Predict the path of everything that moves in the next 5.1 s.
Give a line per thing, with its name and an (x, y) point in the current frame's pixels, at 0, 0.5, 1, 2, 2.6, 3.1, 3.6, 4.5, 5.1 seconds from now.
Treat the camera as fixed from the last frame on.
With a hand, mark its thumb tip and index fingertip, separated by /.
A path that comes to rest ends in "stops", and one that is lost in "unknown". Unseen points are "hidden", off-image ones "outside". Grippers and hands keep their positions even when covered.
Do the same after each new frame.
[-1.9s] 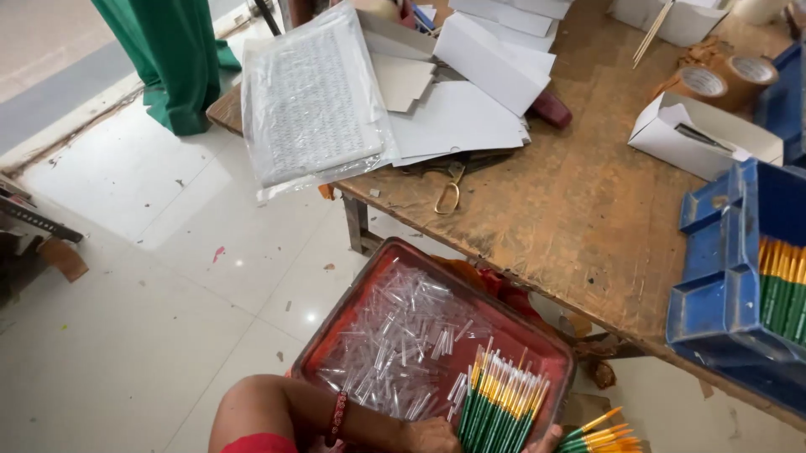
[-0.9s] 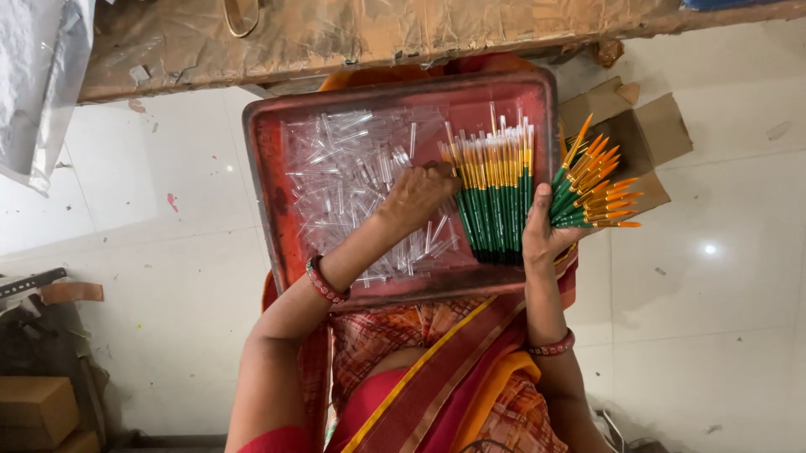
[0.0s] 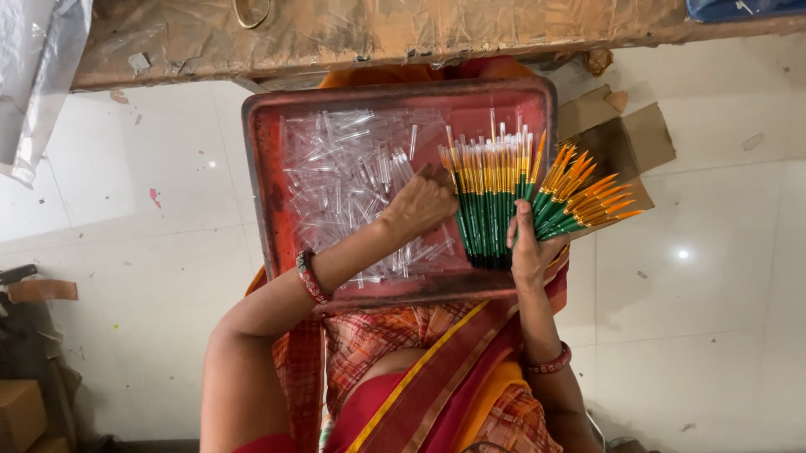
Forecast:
bunch of green paintbrushes with orange bristles: (569, 204) (561, 203) (556, 239) (548, 214) (543, 220) (552, 201) (545, 222) (525, 200) (559, 195)
left hand: (430, 197)/(426, 204) (439, 193)/(449, 195) (455, 151)/(476, 141) (463, 173)/(468, 163) (472, 175)/(481, 165) (471, 179)/(469, 162) (473, 177)/(489, 178) (423, 191)/(434, 194) (437, 234)/(434, 240)
right hand: (526, 203)/(527, 201) (518, 211)/(513, 210) (500, 246)/(507, 236) (501, 222)/(500, 215) (484, 232)/(490, 226) (508, 215)/(506, 204) (494, 236)/(496, 221) (489, 217)/(484, 216) (516, 207)/(513, 198)

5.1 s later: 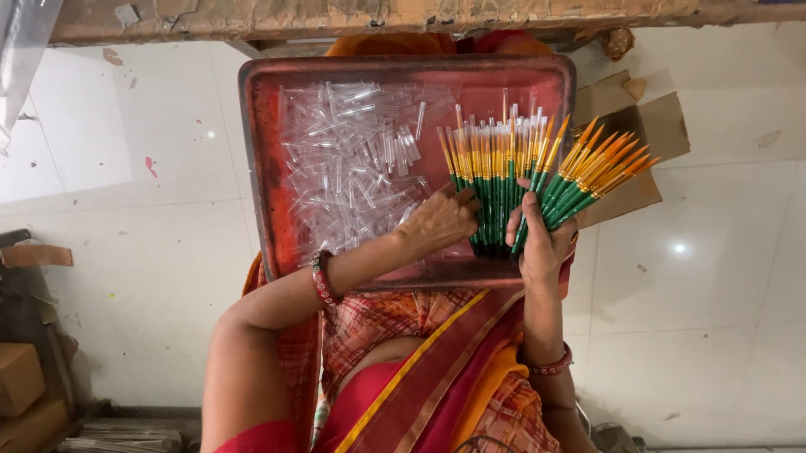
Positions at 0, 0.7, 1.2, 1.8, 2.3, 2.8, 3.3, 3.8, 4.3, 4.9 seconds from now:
bunch of green paintbrushes with orange bristles: (579, 182) (576, 205) (571, 217) (570, 188) (558, 208) (546, 187) (563, 214) (528, 194) (561, 194) (550, 212)
left hand: (446, 217)/(442, 223) (481, 156)/(489, 142) (475, 136)/(492, 131) (475, 158)/(480, 146) (472, 131)/(498, 125) (468, 161)/(470, 126) (468, 117)/(492, 112) (462, 184)/(451, 176) (476, 149)/(473, 135) (491, 164)/(490, 171)
right hand: (533, 193)/(530, 182) (514, 215)/(520, 206) (505, 223)/(508, 213) (521, 200)/(519, 193) (503, 222)/(502, 216) (510, 194)/(513, 180) (500, 226)/(502, 214) (513, 199)/(530, 194) (508, 214)/(504, 203) (499, 221)/(504, 210)

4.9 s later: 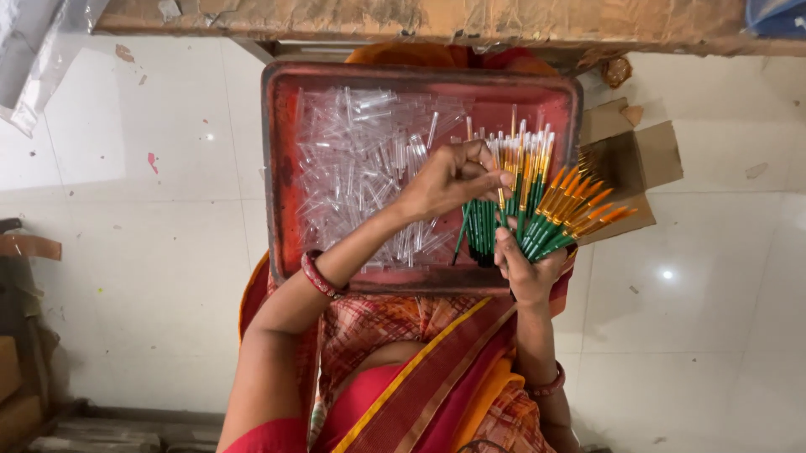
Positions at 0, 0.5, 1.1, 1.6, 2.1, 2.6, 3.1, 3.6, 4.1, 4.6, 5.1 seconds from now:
bunch of green paintbrushes with orange bristles: (554, 223) (522, 199) (533, 199) (559, 201) (556, 225) (526, 201) (551, 214) (533, 207) (549, 208) (544, 211) (572, 200)
left hand: (500, 173)/(499, 180) (441, 239)/(450, 227) (439, 236)/(443, 233) (469, 199)/(467, 198) (469, 120)/(489, 115) (488, 166)/(491, 152) (489, 147)/(503, 140) (504, 172)/(502, 172) (500, 158)/(516, 149) (503, 174)/(501, 182) (452, 251)/(458, 247)
right hand: (504, 229)/(509, 219) (493, 215)/(496, 205) (507, 207)/(511, 195) (523, 216)/(508, 217) (508, 235)/(503, 232) (512, 212)/(520, 219) (509, 232)/(504, 224) (511, 214)/(516, 208) (516, 228)/(509, 220) (508, 230)/(501, 226) (545, 215)/(551, 203)

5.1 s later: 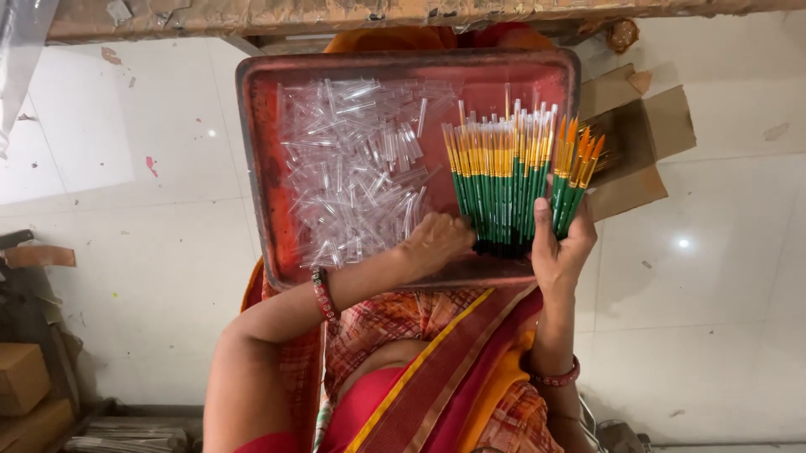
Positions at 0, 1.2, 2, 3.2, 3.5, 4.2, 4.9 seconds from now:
bunch of green paintbrushes with orange bristles: (569, 182) (519, 200) (542, 208) (534, 206) (532, 203) (534, 176) (526, 209)
left hand: (451, 239)/(457, 234) (484, 155)/(480, 153) (470, 125)/(490, 126) (463, 131)/(484, 120) (484, 166)/(485, 168) (413, 169)/(413, 167) (459, 129)/(478, 127)
right hand: (541, 200)/(548, 186) (490, 209)/(498, 201) (495, 223)/(494, 218) (493, 225)/(485, 220) (496, 219)/(487, 213) (523, 196)/(511, 179) (491, 224)/(486, 216)

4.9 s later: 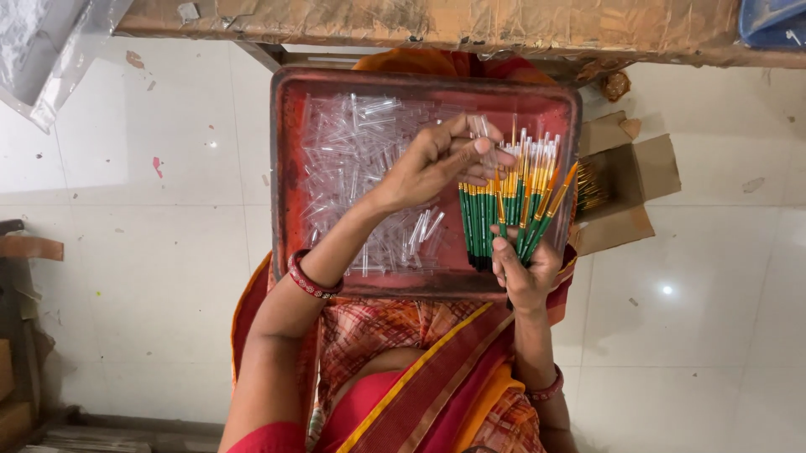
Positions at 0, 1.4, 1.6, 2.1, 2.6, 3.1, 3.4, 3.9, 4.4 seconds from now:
bunch of green paintbrushes with orange bristles: (536, 226) (534, 203) (574, 191) (521, 211) (523, 218) (532, 203) (510, 208) (509, 211) hidden
bundle of capped green paintbrushes: (501, 201) (501, 201) (501, 201) (501, 201) (501, 201) (501, 201) (501, 201) (501, 201) (522, 187)
left hand: (482, 145)/(498, 145) (480, 186)/(467, 175) (436, 193)/(412, 183) (478, 162)/(478, 152) (489, 153)/(508, 153) (484, 174)/(487, 153) (490, 147)/(506, 142) (511, 177)/(504, 179) (474, 179)/(448, 183)
right hand: (501, 238)/(497, 231) (522, 207)/(518, 202) (556, 204)/(562, 188) (511, 218)/(500, 207) (508, 229)/(493, 224) (522, 204)/(528, 188) (509, 224)/(500, 212) (505, 222)/(496, 212) (479, 224)/(552, 193)

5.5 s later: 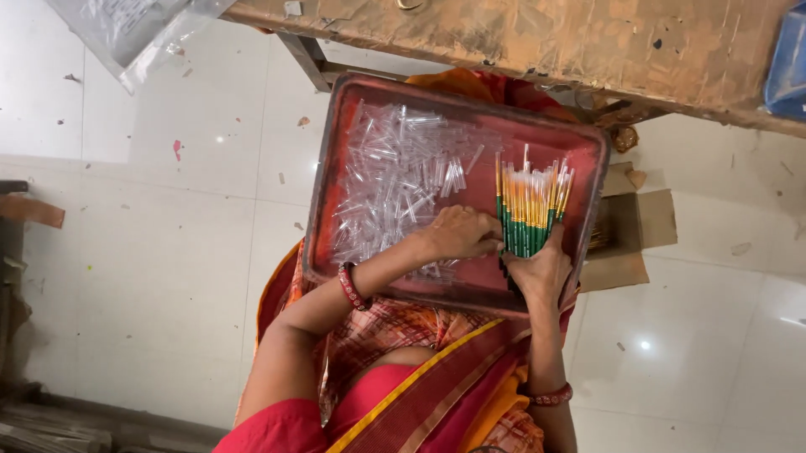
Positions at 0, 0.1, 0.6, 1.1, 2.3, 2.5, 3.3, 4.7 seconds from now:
bundle of capped green paintbrushes: (531, 216) (534, 222) (786, 151) outside (790, 44) hidden outside outside
left hand: (500, 247)/(497, 241) (497, 245)/(493, 242) (734, 251)/outside outside (729, 80)/(745, 83) outside/(768, 36) (629, 15)/outside (652, 98)/(663, 127)
right hand: (499, 245)/(544, 229) (504, 251)/(545, 229) (708, 177)/(717, 102) outside (561, 184)/(570, 169) outside outside (737, 20)/outside

